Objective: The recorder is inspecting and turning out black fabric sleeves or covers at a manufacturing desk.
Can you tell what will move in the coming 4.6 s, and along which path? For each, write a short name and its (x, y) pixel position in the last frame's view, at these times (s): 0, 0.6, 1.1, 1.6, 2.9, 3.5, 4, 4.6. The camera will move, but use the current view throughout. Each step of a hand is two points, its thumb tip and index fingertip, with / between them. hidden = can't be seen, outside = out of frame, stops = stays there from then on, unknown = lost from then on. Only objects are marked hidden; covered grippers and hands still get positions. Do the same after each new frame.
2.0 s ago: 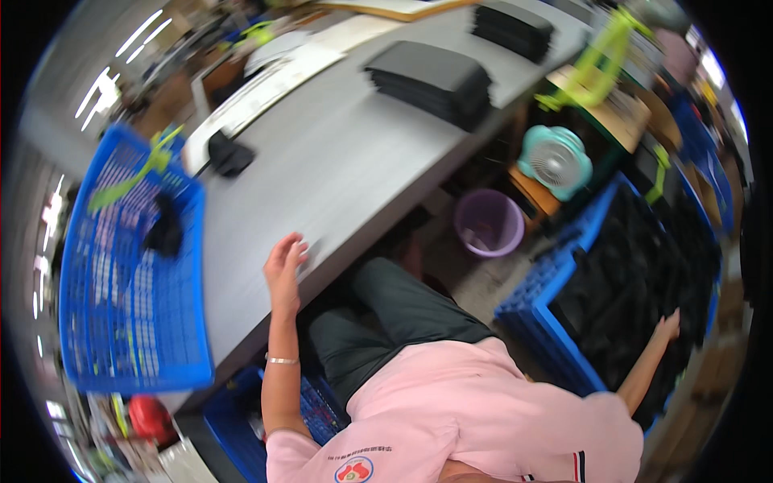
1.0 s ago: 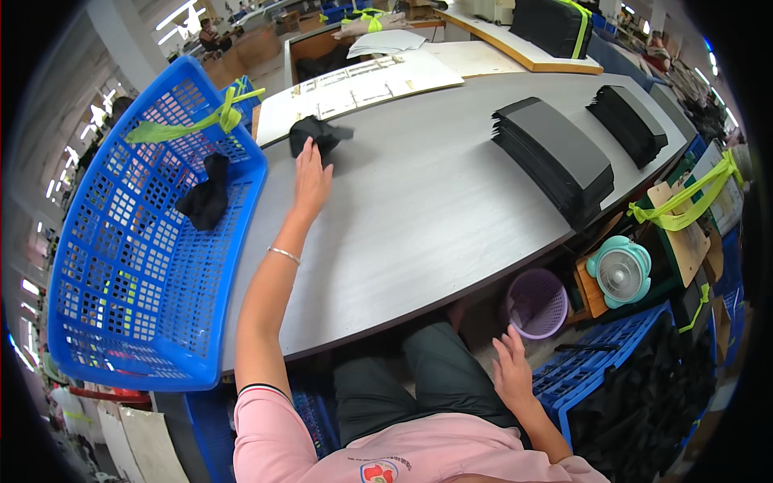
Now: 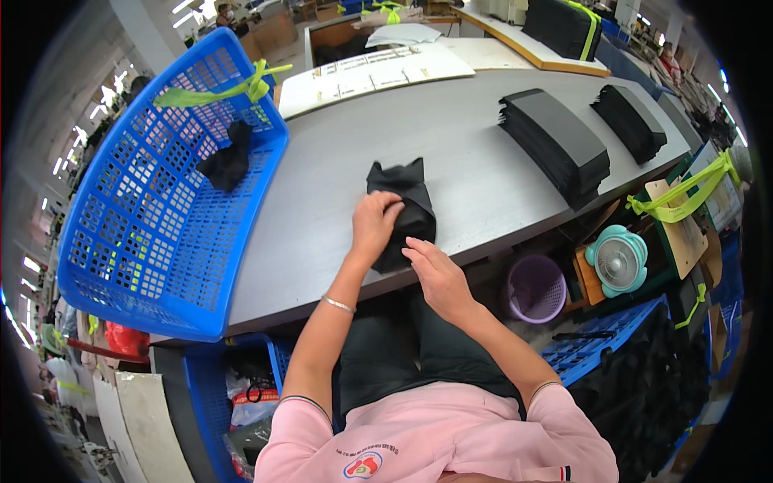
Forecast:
black fabric sleeve with strap: (405, 211) (430, 243) (463, 298) (469, 278) (456, 297) (440, 356) (462, 322) (420, 299)
left hand: (401, 205)/(398, 200) (459, 293)/(460, 289) (454, 280)/(434, 242) (460, 327)/(445, 272) (454, 277)/(446, 284) (412, 297)/(428, 303) (440, 293)/(456, 289) (447, 269)/(438, 235)
right hand: (421, 268)/(412, 252) (437, 257)/(430, 253) (438, 272)/(437, 261) (433, 265)/(430, 254) (461, 290)/(473, 269) (429, 289)/(427, 299) (402, 306)/(401, 305) (471, 309)/(468, 298)

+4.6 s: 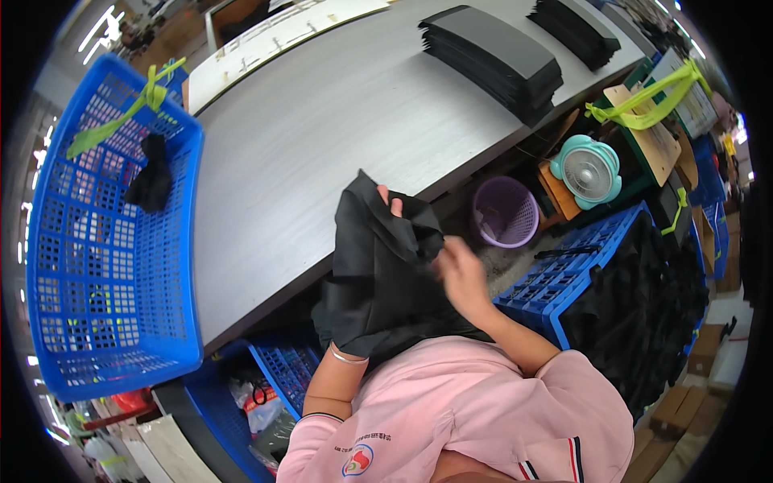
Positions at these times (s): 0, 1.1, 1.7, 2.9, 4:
black fabric sleeve with strap: (374, 268) (382, 256) (344, 199) (375, 168) (353, 145)
left hand: (394, 228)/(375, 192) (394, 251)/(409, 235) (322, 235)/(334, 215) (368, 207)/(363, 188) (332, 199)/(302, 168)
right hand: (436, 260)/(431, 248) (435, 222)/(430, 192) (416, 147)/(421, 152) (382, 203)/(383, 177) (433, 171)/(427, 137)

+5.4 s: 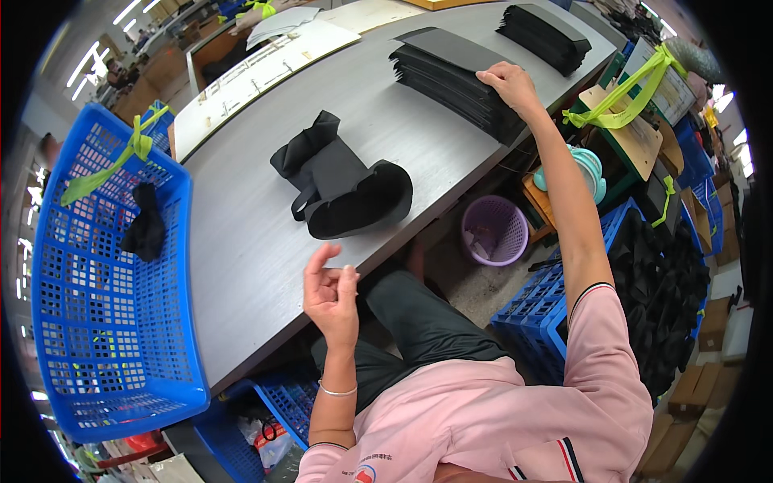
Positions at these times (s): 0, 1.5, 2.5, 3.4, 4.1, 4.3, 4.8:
black fabric sleeve with strap: (338, 179) (338, 179) (405, 206) (406, 210) (396, 197) (406, 203) (382, 199)
stiff black insert panel: (454, 50) (435, 259) (422, 251) hidden hidden hidden hidden
left hand: (349, 269)/(327, 244) (411, 271)/(390, 246) (409, 301)/(405, 265) (412, 276)/(394, 237) (365, 298)/(354, 260) (383, 287)/(378, 256) (401, 280)/(416, 285)
right hand: (477, 76)/(481, 77) (460, 298)/(460, 270) (424, 231)/(420, 211) (428, 213)/(407, 205) (419, 239)/(408, 221) (399, 247)/(396, 226) (381, 254)/(378, 245)

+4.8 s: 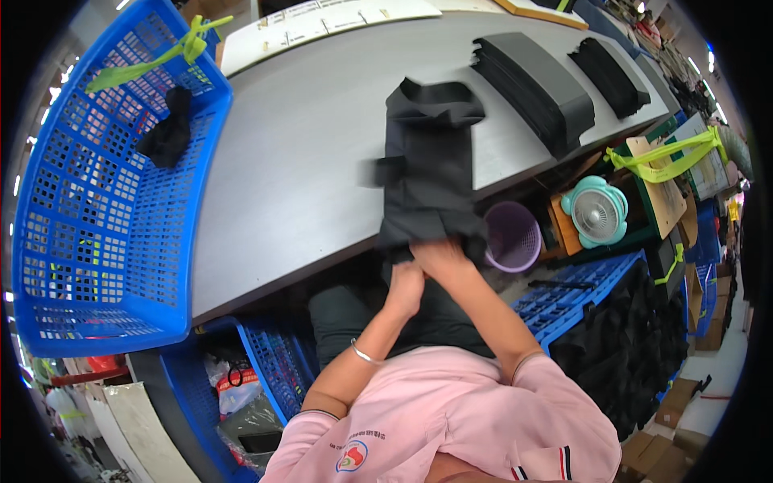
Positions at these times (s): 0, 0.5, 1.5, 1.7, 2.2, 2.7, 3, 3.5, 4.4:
black fabric sleeve with strap: (431, 169) (431, 178) (436, 290) (480, 285) (606, 332) hidden hidden hidden hidden
black fabric sleeve with strap: (168, 132) (168, 132) (168, 132) (168, 132) (168, 132) (168, 132) (168, 132) (276, 115) (428, 191)
left hand: (424, 253)/(437, 262) (405, 276)/(403, 278) (407, 294)/(415, 284) (432, 299)/(443, 286) (415, 298)/(421, 288) (240, 183)/(237, 172) (185, 171)/(176, 161) (253, 188)/(236, 168) (433, 256)/(452, 235)
right hand: (412, 222)/(411, 213) (415, 241)/(415, 237) (471, 251)/(455, 248) (522, 261)/(511, 266) (588, 341)/(617, 340) (572, 328)/(591, 329) (597, 343)/(616, 337) (489, 252)/(511, 214) (413, 249)/(414, 231)

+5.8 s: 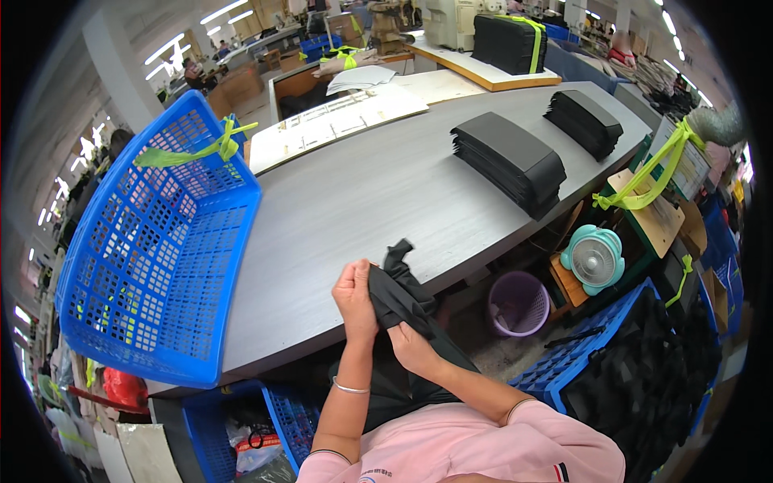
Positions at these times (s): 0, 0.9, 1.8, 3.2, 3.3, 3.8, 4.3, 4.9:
black fabric sleeve with strap: (401, 302) (411, 351) (366, 341) (364, 350) (379, 345) (373, 335) (379, 330) (376, 282)
left hand: (361, 262)/(372, 270) (383, 299)/(390, 300) (391, 285)/(360, 258) (380, 309)/(385, 296) (404, 331)/(406, 312) (386, 323)/(389, 308) (382, 349)/(389, 334) (370, 335)/(374, 325)
right hand: (387, 328)/(381, 311) (432, 313)/(425, 312) (428, 321)/(426, 317) (420, 320)/(415, 322) (419, 294)/(413, 299) (412, 306)/(405, 289) (425, 298)/(422, 285) (429, 228)/(433, 232)

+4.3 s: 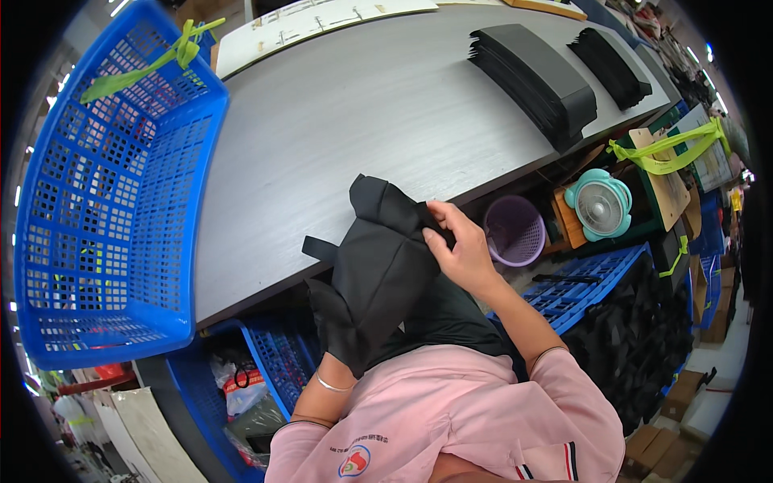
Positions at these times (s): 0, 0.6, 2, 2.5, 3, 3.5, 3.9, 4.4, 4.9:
black fabric sleeve with strap: (377, 268) (373, 205) (375, 132) (375, 132) (381, 130) (398, 138) (382, 156) (379, 163) (434, 178)
stiff black insert panel: (539, 60) (539, 60) (454, 239) (441, 239) (438, 220) (428, 214) (433, 233) (439, 255) (444, 277)
left hand: (378, 286)/(384, 267) (362, 267)/(366, 253) (440, 250)/(477, 242) (419, 240)/(435, 231) (378, 182)/(369, 152) (405, 204)/(400, 185) (440, 248)/(447, 249) (430, 268)/(437, 237) (416, 248)/(399, 210)
right hand: (432, 227)/(430, 211) (445, 142)/(448, 147) (467, 303)/(465, 299) (463, 285)/(467, 255) (464, 243)/(463, 225) (465, 267)/(457, 234) (439, 256)/(436, 243) (422, 236)/(420, 231) (454, 217)/(451, 201)

